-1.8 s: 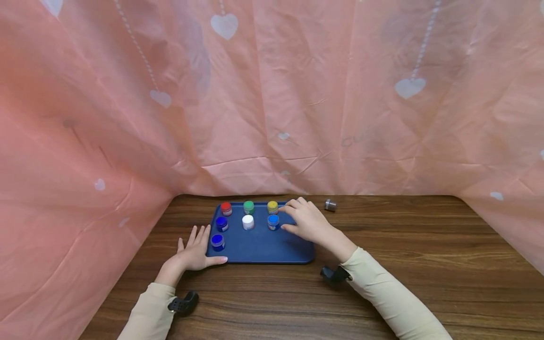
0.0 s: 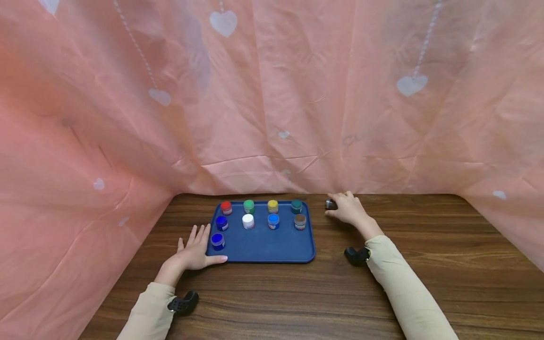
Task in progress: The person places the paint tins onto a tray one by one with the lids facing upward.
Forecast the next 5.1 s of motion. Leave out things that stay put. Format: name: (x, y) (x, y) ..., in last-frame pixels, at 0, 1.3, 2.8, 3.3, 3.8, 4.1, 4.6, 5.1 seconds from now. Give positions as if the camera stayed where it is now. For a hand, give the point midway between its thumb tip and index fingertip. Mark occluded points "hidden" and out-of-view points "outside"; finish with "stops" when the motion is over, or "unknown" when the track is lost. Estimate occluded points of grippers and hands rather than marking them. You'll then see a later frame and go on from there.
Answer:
small paint tin with brown lid: (331, 204) (322, 203) (271, 223) (257, 231) (250, 238) stops
right hand: (332, 203) (324, 207) (275, 223) (261, 232) (254, 238) stops

